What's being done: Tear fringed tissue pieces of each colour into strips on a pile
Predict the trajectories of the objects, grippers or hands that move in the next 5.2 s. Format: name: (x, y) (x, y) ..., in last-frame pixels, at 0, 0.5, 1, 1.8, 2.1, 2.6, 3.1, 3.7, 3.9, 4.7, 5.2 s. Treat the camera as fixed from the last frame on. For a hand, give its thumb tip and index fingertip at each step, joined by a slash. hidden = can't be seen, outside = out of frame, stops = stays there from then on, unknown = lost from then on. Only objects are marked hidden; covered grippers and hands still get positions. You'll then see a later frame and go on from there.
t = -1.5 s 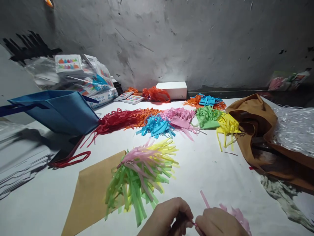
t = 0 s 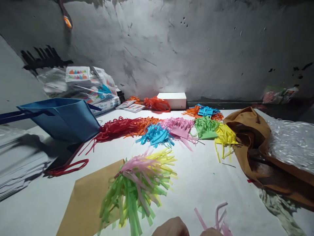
pink fringed tissue piece: hidden hidden (140, 177) (138, 169) stops
stack of blue fringed tissue: (156, 135) (156, 135) (156, 135) (155, 135) (155, 136) (154, 138) (153, 139) (156, 140) (156, 140) (158, 146) (159, 147)

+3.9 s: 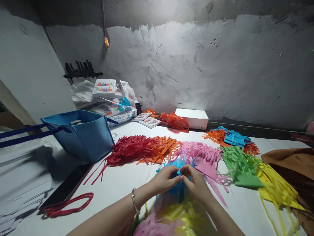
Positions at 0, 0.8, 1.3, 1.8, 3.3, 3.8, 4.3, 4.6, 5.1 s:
stack of blue fringed tissue: (179, 176) (179, 184) (180, 184) (182, 183) (168, 155) (169, 147) stops
blue fringed tissue piece: hidden hidden hidden hidden (230, 181) (247, 207) outside hidden hidden
left hand: (182, 177)/(180, 178) (178, 177)/(184, 171) (174, 185)/(181, 180) (181, 186)/(183, 190) (156, 140)/(157, 142) (213, 185)/(205, 157) outside/(257, 225) unknown
right hand: (183, 176)/(180, 173) (182, 175)/(180, 177) (183, 183)/(185, 187) (185, 187)/(187, 193) (252, 177)/(249, 178) (262, 199)/(252, 192) outside/(264, 215) unknown

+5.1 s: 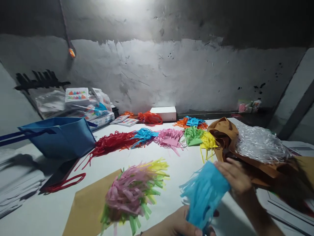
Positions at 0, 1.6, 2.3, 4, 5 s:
blue fringed tissue piece: (206, 193) (185, 219) (182, 216) (181, 218) (184, 221)
left hand: outside/(215, 227) (172, 227)/(177, 233) (170, 211)/(175, 212) (176, 214)/(174, 219) (172, 222)/(175, 223)
right hand: (231, 174)/(217, 165) (201, 226)/(193, 225) unknown

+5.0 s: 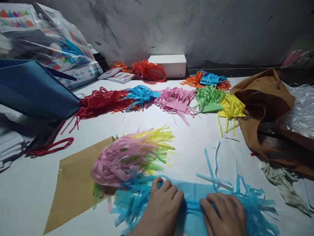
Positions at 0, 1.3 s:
blue fringed tissue piece: (191, 206) (198, 211)
left hand: (175, 200)/(180, 206) (194, 207)/(189, 212)
right hand: (206, 203)/(198, 202) (213, 210)/(203, 213)

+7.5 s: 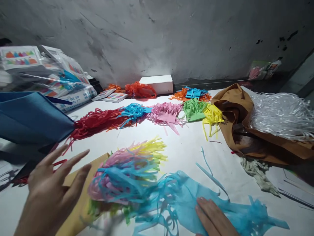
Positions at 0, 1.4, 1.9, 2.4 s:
left hand: (92, 170)/(96, 160) (175, 196)/(177, 198) (184, 215)/(184, 221) (177, 196)/(177, 202)

